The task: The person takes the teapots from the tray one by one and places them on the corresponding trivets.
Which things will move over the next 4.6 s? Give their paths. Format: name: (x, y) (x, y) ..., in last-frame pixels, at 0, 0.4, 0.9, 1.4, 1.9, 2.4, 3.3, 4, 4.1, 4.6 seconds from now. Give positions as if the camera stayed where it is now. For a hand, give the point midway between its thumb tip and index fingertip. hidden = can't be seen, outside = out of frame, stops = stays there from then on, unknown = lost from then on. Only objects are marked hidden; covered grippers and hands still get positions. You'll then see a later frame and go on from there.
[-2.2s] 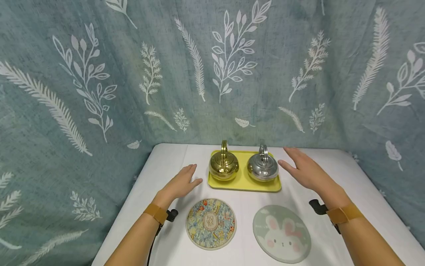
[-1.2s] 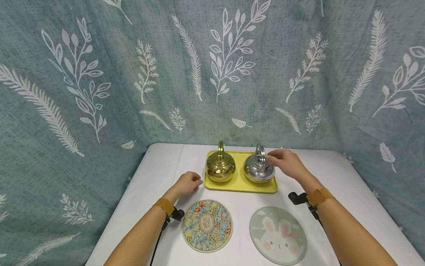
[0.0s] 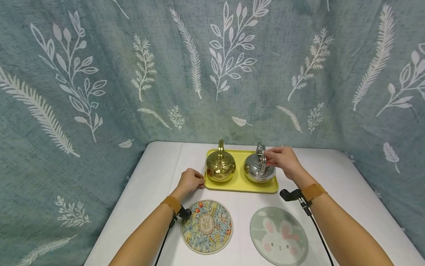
silver teapot: (260, 168) (260, 168) (260, 166) (265, 168) (274, 180) (279, 197) (283, 224) (282, 227) stops
right hand: (267, 152) (267, 152) (269, 148) (276, 150) (286, 163) (292, 180) (296, 206) (295, 210) stops

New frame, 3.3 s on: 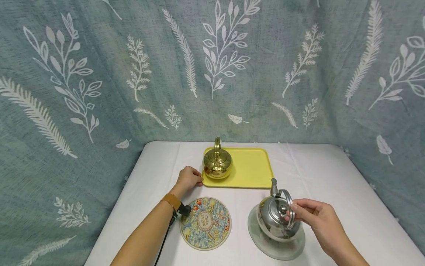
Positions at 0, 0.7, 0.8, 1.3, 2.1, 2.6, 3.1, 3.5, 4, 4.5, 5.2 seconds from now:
right hand: (291, 201) (290, 204) (290, 205) (289, 206) (297, 198) (294, 171) (269, 154) (256, 147) (241, 142) (232, 142) (221, 144)

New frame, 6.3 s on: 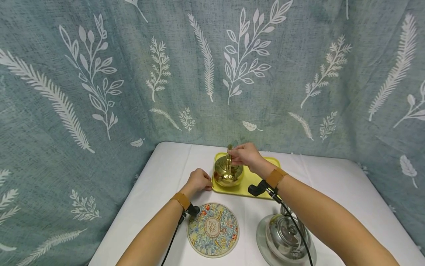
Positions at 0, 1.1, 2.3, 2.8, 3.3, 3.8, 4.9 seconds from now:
gold teapot: (228, 171) (226, 177) (219, 201) (217, 210) (214, 216) (213, 219) (213, 220)
right hand: (233, 152) (232, 157) (225, 183) (222, 193) (218, 199) (217, 202) (216, 202)

